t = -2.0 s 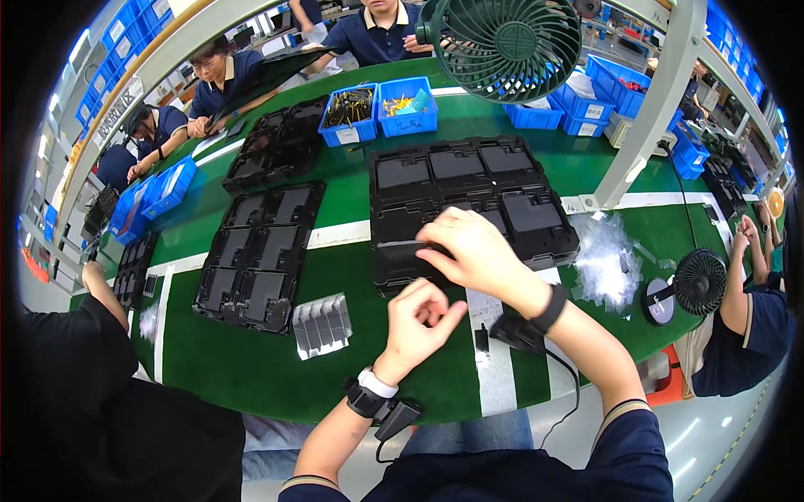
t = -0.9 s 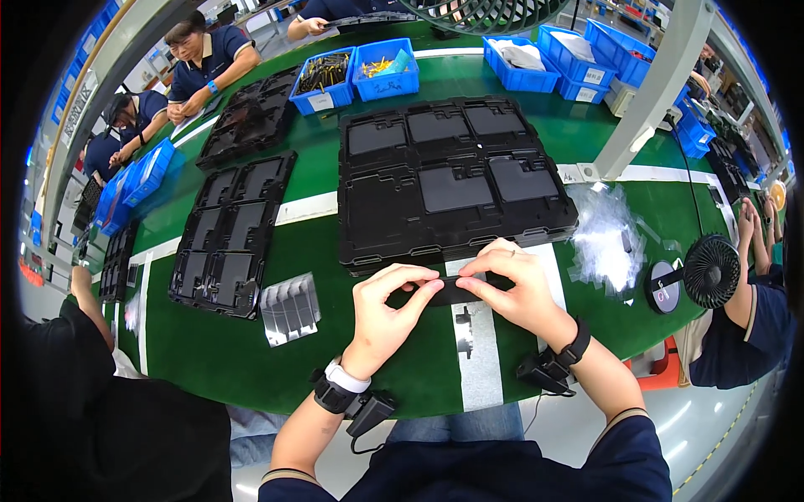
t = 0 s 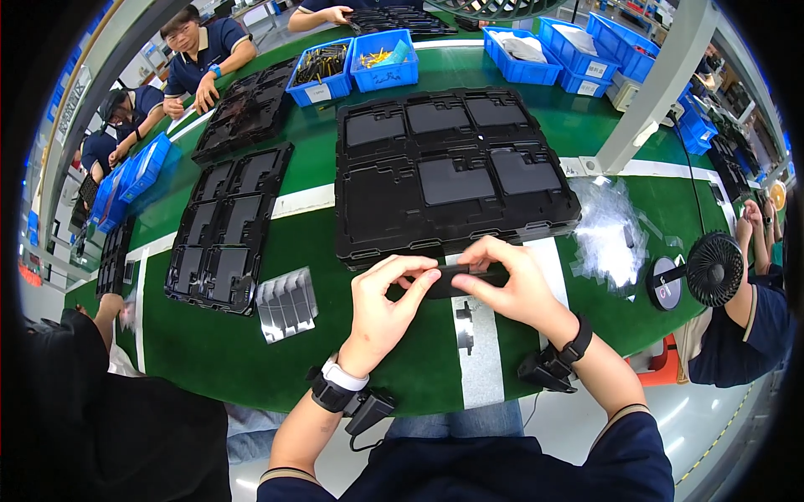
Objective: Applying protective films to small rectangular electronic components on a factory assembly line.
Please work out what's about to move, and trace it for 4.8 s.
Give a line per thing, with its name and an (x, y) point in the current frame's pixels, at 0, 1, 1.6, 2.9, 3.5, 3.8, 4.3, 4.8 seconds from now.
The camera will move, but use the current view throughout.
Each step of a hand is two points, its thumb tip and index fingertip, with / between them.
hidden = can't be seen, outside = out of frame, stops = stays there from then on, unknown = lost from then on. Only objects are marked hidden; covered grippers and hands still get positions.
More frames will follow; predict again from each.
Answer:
flat black L-shaped battery: (447, 280) (469, 323) (512, 348) (506, 352) (511, 345) (447, 261) (483, 245) (482, 285)
small black protective film: (464, 326) hidden (466, 328) (468, 338) (472, 322) (424, 253) (472, 236) (477, 263)
left hand: (433, 275)/(434, 263) (440, 308)/(449, 301) (446, 320)/(452, 303) (456, 338)/(454, 321) (471, 332)/(454, 304) (441, 264)/(433, 245) (471, 258)/(461, 236) (476, 280)/(468, 256)
right hand: (460, 278)/(461, 258) (471, 307)/(462, 277) (500, 365)/(507, 336) (504, 393)/(490, 339) (501, 383)/(494, 320) (458, 273)/(461, 216) (504, 252)/(502, 230) (503, 252)/(510, 265)

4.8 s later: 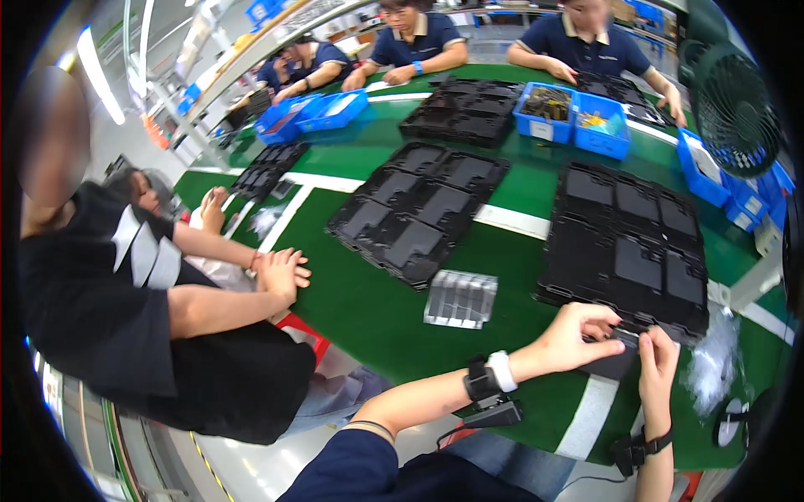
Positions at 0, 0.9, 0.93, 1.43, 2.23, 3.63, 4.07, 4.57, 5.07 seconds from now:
flat black L-shaped battery: (614, 356) (600, 353) (600, 354) (600, 359) (601, 371) (595, 352) (606, 331) (601, 317) (599, 340)
small black protective film: (627, 335) (622, 328) (623, 328) (624, 326) (623, 331) (610, 337) (634, 324) (627, 308) hidden
left hand: (616, 349)/(617, 328) (599, 332)/(601, 326) (599, 331)/(601, 327) (597, 331)/(604, 325) (601, 328)/(603, 325) (588, 346)/(594, 338) (600, 332)/(603, 324) (592, 307)/(595, 302) (598, 331)/(600, 327)
right hand: (640, 336)/(639, 350) (606, 360)/(605, 338) (606, 362)/(605, 340) (611, 363)/(608, 343) (613, 371)/(609, 349) (598, 362)/(599, 344) (647, 332)/(645, 333) (616, 358)/(623, 325) (620, 351)/(631, 327)

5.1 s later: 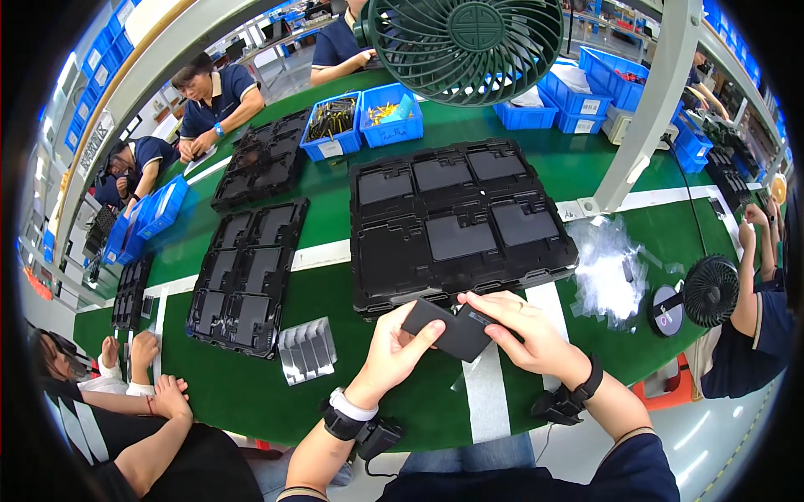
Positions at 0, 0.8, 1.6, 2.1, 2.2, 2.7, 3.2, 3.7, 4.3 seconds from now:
flat black L-shaped battery: (450, 330) (457, 341) (478, 320) (480, 265) (454, 244) (391, 250) stops
clear sheet with black films: (306, 350) (306, 350) (306, 350) (306, 350) (306, 350) (306, 350) (322, 332) (335, 333) (458, 334)
left hand: (444, 323)/(448, 316) (449, 328)/(449, 329) (450, 325)/(460, 321) (461, 334)/(469, 325) (461, 338)/(468, 331) (461, 340)/(469, 335) (342, 332)/(336, 309) (342, 344)/(327, 325) (461, 328)/(462, 312)
right hand: (480, 329)/(477, 304) (487, 331)/(504, 332) (487, 313)/(489, 294) (494, 269)/(503, 249) (465, 251)/(473, 229) (403, 289)/(410, 252) (477, 367)/(489, 356) (580, 306)/(599, 267) (480, 312)/(475, 304)

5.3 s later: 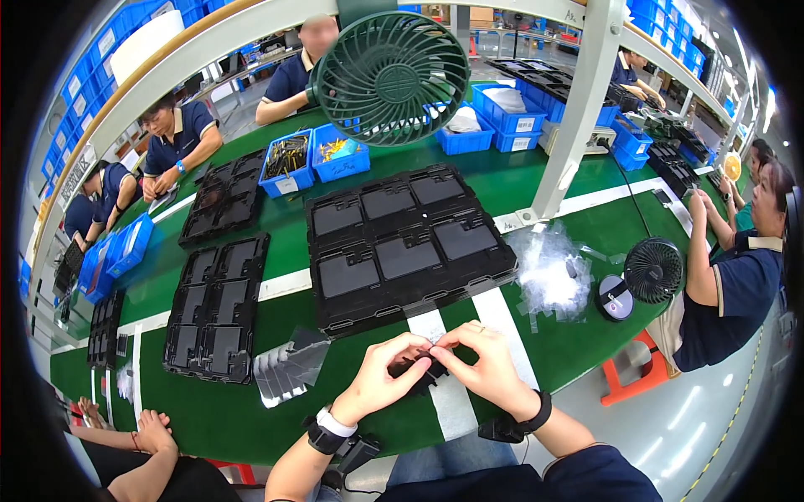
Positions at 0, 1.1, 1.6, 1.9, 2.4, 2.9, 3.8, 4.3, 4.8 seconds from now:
flat black L-shaped battery: (436, 188) (436, 188) (431, 189) (432, 190) (417, 329) (407, 328) (490, 376) (480, 380) (461, 367)
clear sheet with black films: (421, 368) (430, 373) (428, 372) (427, 373) (425, 374) (425, 374) (427, 384) stops
left hand: (427, 361)/(430, 347) (427, 369)/(423, 356) (427, 369)/(421, 356) (427, 363)/(423, 351) (409, 336)/(402, 317) (399, 333)/(397, 326) (428, 386)/(427, 366) stops
right hand: (437, 354)/(441, 346) (486, 186)/(502, 184) (458, 191)/(463, 178) (453, 196)/(455, 181) (428, 341)/(427, 320) (423, 332)/(426, 323) (502, 413)/(489, 381) (494, 419)/(467, 387) unknown

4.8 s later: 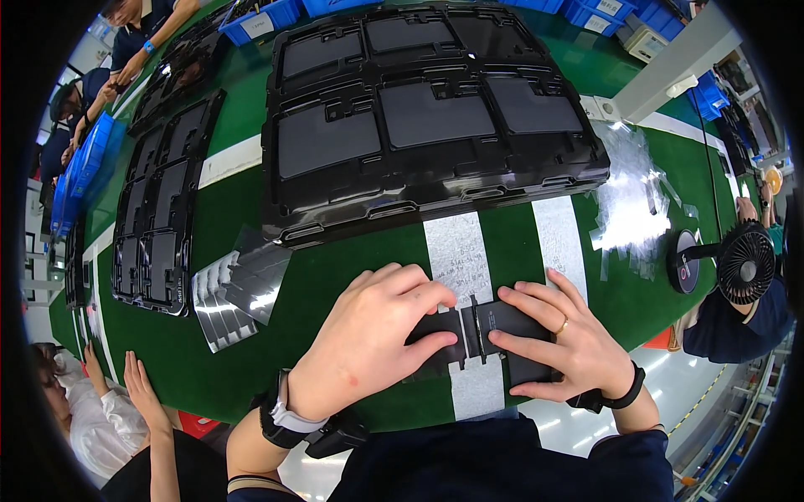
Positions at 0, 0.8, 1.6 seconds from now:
flat black L-shaped battery: (495, 317) (450, 274) (439, 279)
clear sheet with black films: (445, 338) (431, 243) (424, 177)
left hand: (444, 337)/(447, 307) (422, 273)/(414, 221) (428, 283)/(421, 245)

